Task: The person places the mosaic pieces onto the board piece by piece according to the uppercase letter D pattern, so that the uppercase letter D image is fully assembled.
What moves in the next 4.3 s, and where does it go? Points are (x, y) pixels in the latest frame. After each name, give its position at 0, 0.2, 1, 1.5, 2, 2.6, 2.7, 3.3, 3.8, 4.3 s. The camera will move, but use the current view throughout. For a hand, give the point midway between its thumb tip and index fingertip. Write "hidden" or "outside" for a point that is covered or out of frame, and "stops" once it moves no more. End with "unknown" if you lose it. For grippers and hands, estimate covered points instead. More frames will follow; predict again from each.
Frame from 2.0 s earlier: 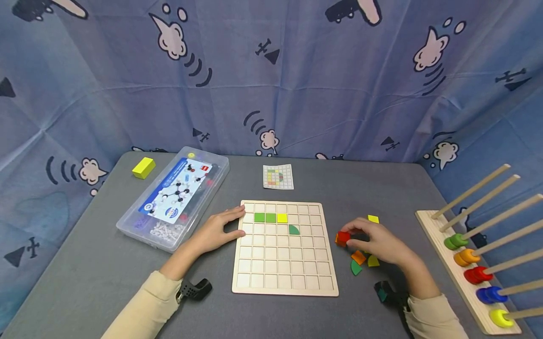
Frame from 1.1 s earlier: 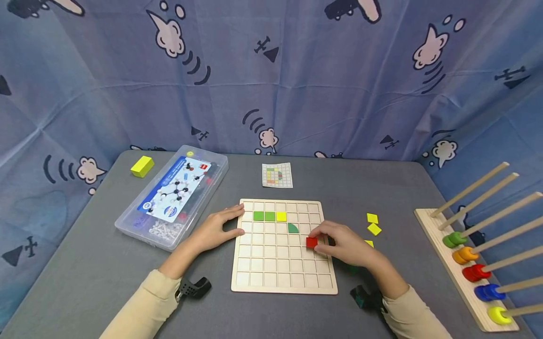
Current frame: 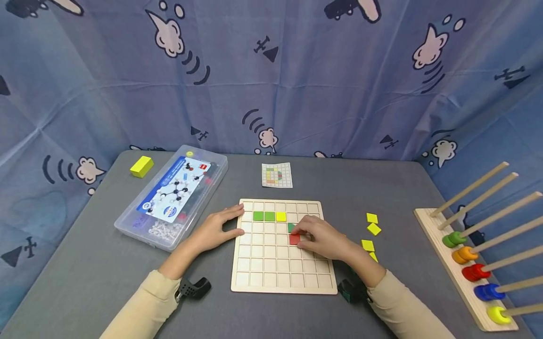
green quarter-circle tile: (354, 267) (354, 267) (354, 267) (354, 267) (354, 267) (354, 266) (353, 266) (352, 267) (349, 259) (339, 251)
right hand: (302, 240) (301, 240) (319, 233) (345, 243) (352, 263) (357, 266) (357, 267) (359, 268) (353, 259) (344, 248)

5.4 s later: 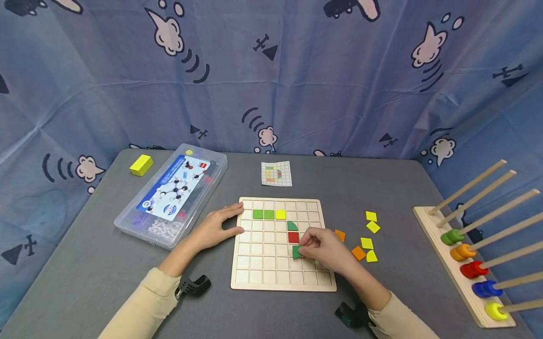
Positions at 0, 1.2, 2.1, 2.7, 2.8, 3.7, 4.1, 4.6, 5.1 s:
right hand: (309, 250) (304, 248) (311, 246) (345, 241) (352, 241) (374, 254) (377, 257) (378, 262) (380, 264)

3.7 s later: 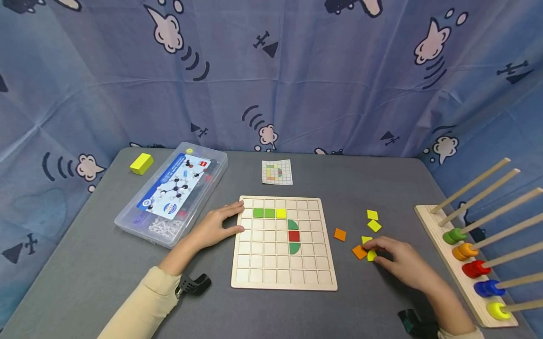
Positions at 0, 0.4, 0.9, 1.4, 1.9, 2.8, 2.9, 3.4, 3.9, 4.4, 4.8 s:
yellow quarter-circle tile: (372, 255) (372, 258) (374, 259) (376, 264) (361, 257) (312, 255) (304, 255) (292, 252) (284, 258) (281, 261) (282, 261)
right hand: (375, 253) (378, 256) (379, 261) (381, 263) (370, 254) (323, 254) (316, 254) (304, 251) (297, 255) stops

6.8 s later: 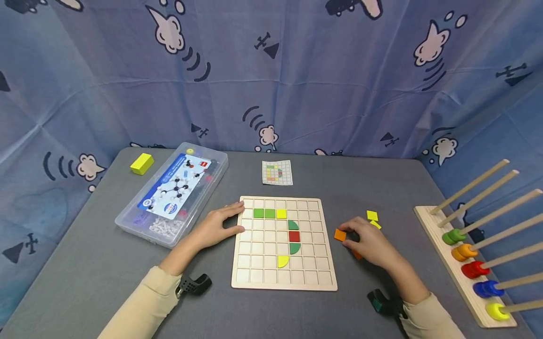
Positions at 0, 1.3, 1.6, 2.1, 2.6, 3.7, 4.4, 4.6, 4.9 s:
orange square tile: (340, 234) (285, 257) (276, 260) (269, 260) stops
right hand: (349, 235) (294, 257) (286, 260) (279, 260) (280, 261) (362, 249) (367, 253) (366, 253) (362, 252)

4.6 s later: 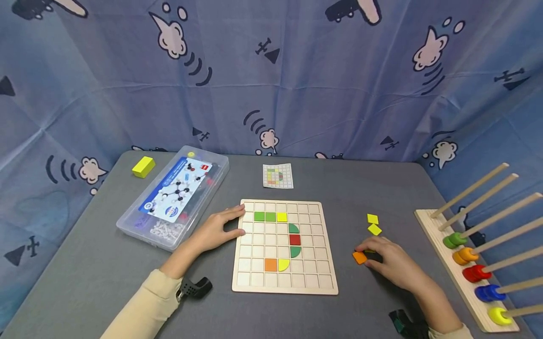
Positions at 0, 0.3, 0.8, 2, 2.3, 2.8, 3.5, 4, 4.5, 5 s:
orange square tile: (360, 257) (356, 255) (328, 259) (258, 264) stops
right hand: (367, 257) (363, 255) (336, 259) (269, 265) (268, 265) (267, 265) (311, 244) (362, 238) (376, 244) (377, 244)

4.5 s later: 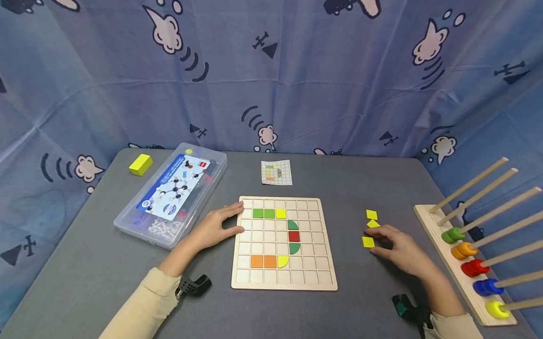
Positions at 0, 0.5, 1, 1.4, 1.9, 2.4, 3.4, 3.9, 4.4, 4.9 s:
yellow square tile: (368, 242) (368, 240) (353, 239) (323, 246) (281, 245) (262, 242) (257, 248) stops
right hand: (375, 240) (376, 240) (362, 239) (331, 248) (290, 247) (272, 243) (267, 247) (277, 236) (326, 218) (377, 214)

